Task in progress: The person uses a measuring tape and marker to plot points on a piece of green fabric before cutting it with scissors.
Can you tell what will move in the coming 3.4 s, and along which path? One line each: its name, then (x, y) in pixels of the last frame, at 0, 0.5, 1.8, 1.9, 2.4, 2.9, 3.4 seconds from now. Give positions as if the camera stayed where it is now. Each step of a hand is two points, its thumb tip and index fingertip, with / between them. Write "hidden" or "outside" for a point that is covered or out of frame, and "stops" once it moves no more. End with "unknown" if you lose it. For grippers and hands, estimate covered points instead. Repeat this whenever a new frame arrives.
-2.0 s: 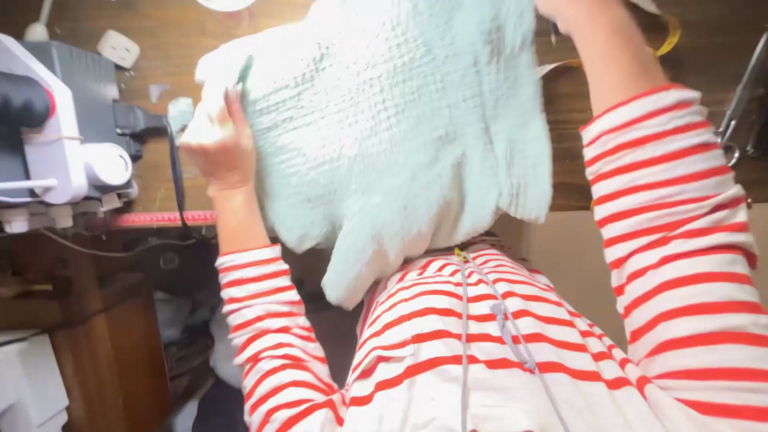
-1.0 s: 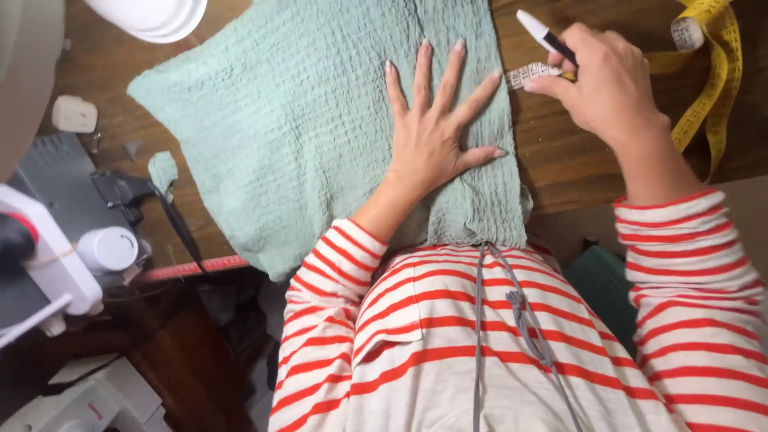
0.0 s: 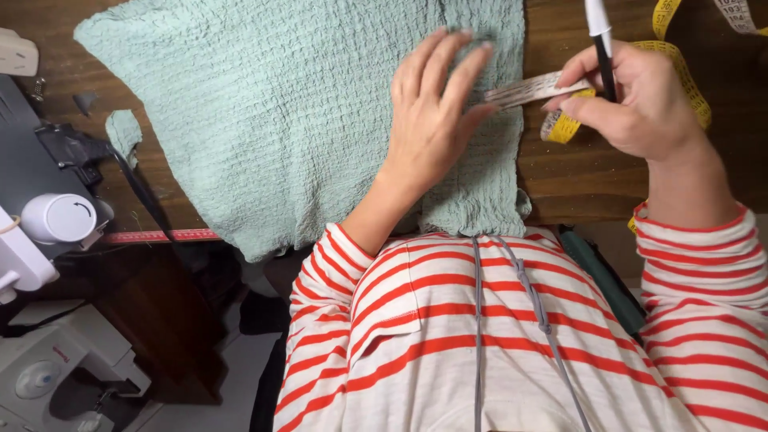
yellow and white measuring tape: (576, 102) (560, 94) (533, 63) (535, 57) (668, 54) (637, 79) (613, 112)
black pen with white cap: (604, 50) (633, 70) (591, 63) (603, 53) (594, 24) (644, 18) (645, 19)
left hand: (491, 106)/(484, 49) (519, 135)/(497, 116) (512, 179)/(507, 99) (516, 179)/(508, 100) (520, 174)/(510, 100) (518, 175)/(512, 98) (525, 171)/(511, 85)
right hand: (561, 101)/(562, 85) (575, 85)/(580, 74) (560, 67)/(580, 71) (574, 48)/(594, 57) (532, 6)/(575, 34) (532, 13)/(570, 26) (541, 7)/(564, 37)

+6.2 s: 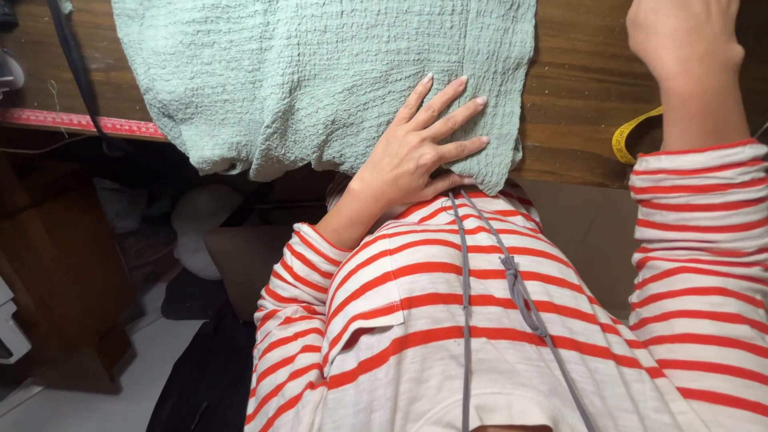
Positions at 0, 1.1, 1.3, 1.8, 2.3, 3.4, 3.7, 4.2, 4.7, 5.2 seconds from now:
mint green fabric garment: (324, 78) (311, 88) stops
yellow and white measuring tape: (630, 134) (674, 78) (670, 83) (670, 82) (666, 83) (642, 93) (643, 95) (648, 99) (650, 98) (643, 96)
black pen with white cap: hidden (517, 34) (520, 39) (539, 35) (567, 27) (611, 54) (622, 57) (604, 77) (618, 71) (611, 67)
left hand: (477, 182)/(488, 142) (508, 171)/(488, 99) (510, 178)/(481, 85) (506, 179)/(491, 79) (503, 178)/(496, 79) (497, 177)/(500, 79) (499, 178)/(498, 76) (495, 177)/(493, 80) (489, 178)/(503, 104) (487, 176)/(501, 104)
right hand: (669, 13)/outside (513, 70)/(523, 66) (515, 70)/(525, 67) (509, 69)/(543, 61) outside/(555, 17) (540, 20)/(547, 43) (560, 22)/(562, 43) (527, 52)/(540, 79) (531, 50)/(542, 77) (534, 41)/(542, 70)

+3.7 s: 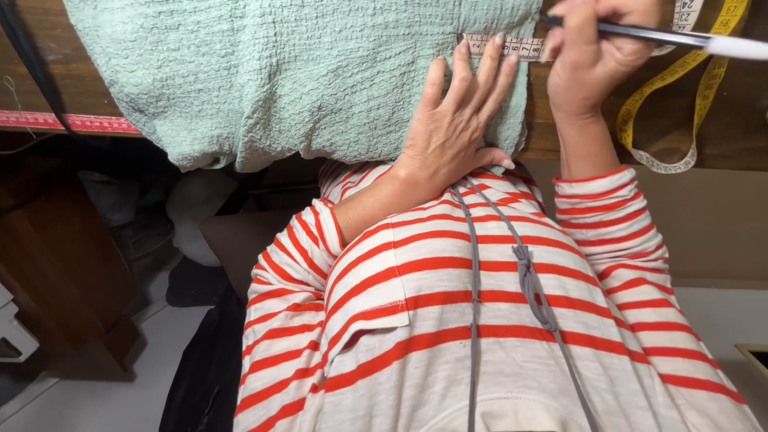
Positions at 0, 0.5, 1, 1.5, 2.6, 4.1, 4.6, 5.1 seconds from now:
yellow and white measuring tape: (672, 74) (673, 79) (673, 78) (669, 76) (677, 71) (633, 101) stops
black pen with white cap: (654, 35) (631, 56) (647, 50) (640, 46) (533, 104) (585, 88) (629, 94) (621, 108)
left hand: (510, 166)/(510, 57) (506, 165)/(505, 61) (500, 166)/(515, 87) (497, 164)/(513, 87) (477, 179)/(472, 156) (494, 182)/(504, 128) (497, 185)/(507, 125) (499, 187)/(504, 125)
right hand: outside/(585, 20) (544, 30)/(558, 60) (548, 28)/(561, 59) (553, 18)/(561, 51) (533, 104)/(527, 95) (543, 67)/(529, 105) (540, 67)/(536, 104) (525, 73)/(535, 109)

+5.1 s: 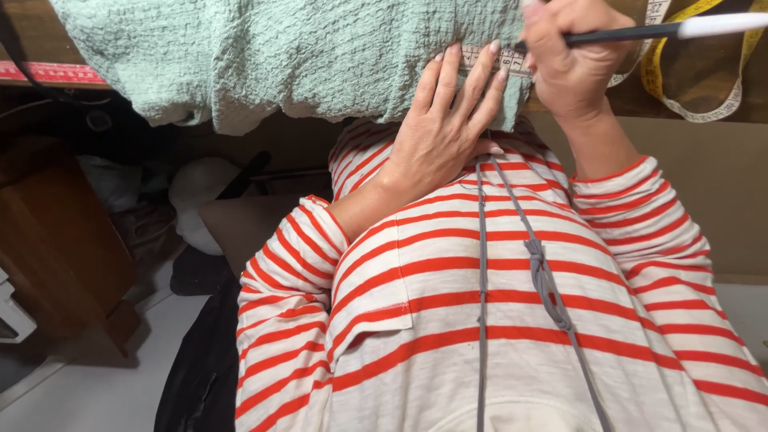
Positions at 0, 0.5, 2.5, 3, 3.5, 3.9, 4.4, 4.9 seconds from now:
mint green fabric garment: (294, 58) (294, 58) outside (368, 190) outside outside outside outside
yellow and white measuring tape: (654, 60) (655, 66) outside outside outside outside outside outside
black pen with white cap: (642, 34) (620, 52) hidden hidden outside (570, 17) outside outside
left hand: (500, 149)/(505, 71) (500, 152)/(498, 66) outside outside outside outside outside outside
right hand: outside/(539, 45) (507, 33)/(530, 70) unknown

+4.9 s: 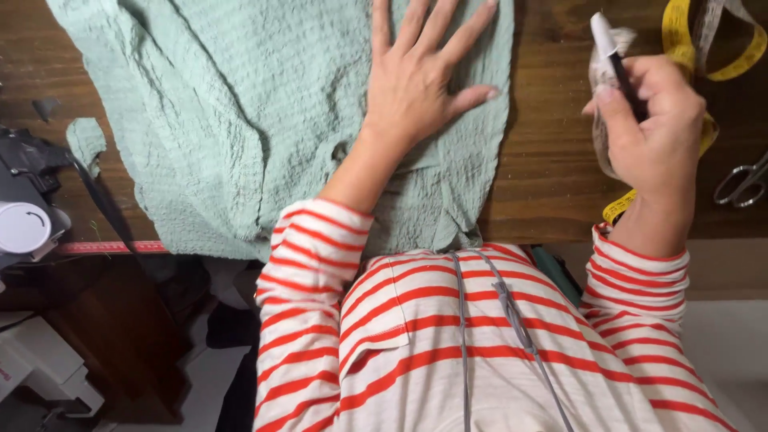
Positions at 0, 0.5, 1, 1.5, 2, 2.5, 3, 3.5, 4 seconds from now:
yellow and white measuring tape: (672, 72) (714, 123) (689, 121) (678, 123) (687, 116) (683, 113) (684, 107) (687, 107) (694, 106)
black pen with white cap: (617, 66) (532, 92) (462, 69) (449, 85) (493, 63) (543, 33) (563, 35) (572, 48) (584, 80)
left hand: (500, 92)/(490, 6) (478, 118)/(451, 13) (441, 156)/(418, 135) (478, 172)/(446, 118) (480, 184)/(461, 111) (495, 180)/(478, 108) (491, 185)/(470, 104) stops
right hand: (606, 86)/(611, 77) (520, 104)/(528, 116) (458, 83)/(476, 93) (459, 95)/(484, 104) (491, 92)/(511, 71) (529, 27)/(531, 64) (488, 23)/(518, 46) (489, 31)/(510, 60) (511, 52)/(532, 78)

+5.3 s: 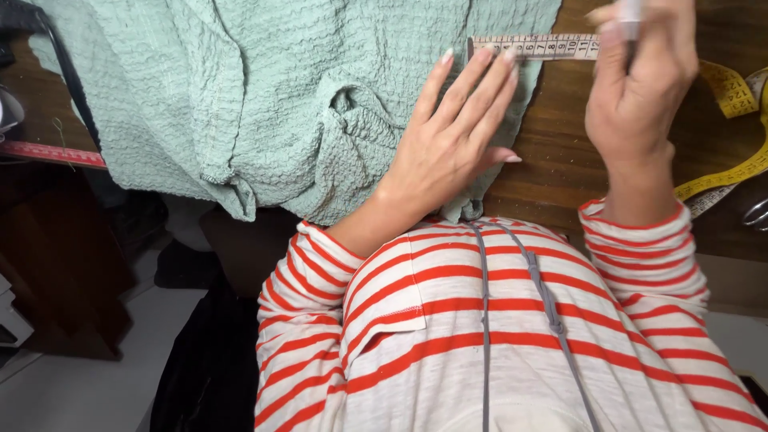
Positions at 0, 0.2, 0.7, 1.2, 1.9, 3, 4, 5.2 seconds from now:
mint green fabric garment: (300, 96) (301, 102) (304, 116) stops
yellow and white measuring tape: (720, 90) (720, 99) (716, 190) (667, 137) (667, 133) (659, 126) (658, 134) (648, 146)
black pen with white cap: (631, 26) (595, 32) (622, 66) (525, 88) (530, 87) (621, 81) (630, 86) (619, 126)
left hand: (524, 152)/(515, 75) (496, 192)/(491, 144) (483, 205)/(479, 182) (494, 208)/(493, 185) (515, 202)/(492, 132) (507, 204)/(512, 130) (506, 204)/(515, 129) (503, 204)/(517, 135)
right hand: (619, 23)/(601, 19) (540, 64)/(585, 42) (575, 60)/(583, 87) (520, 117)/(539, 123) (525, 115)/(541, 122) (527, 58)/(548, 94) (540, 49)/(558, 92) (518, 92)/(536, 128)

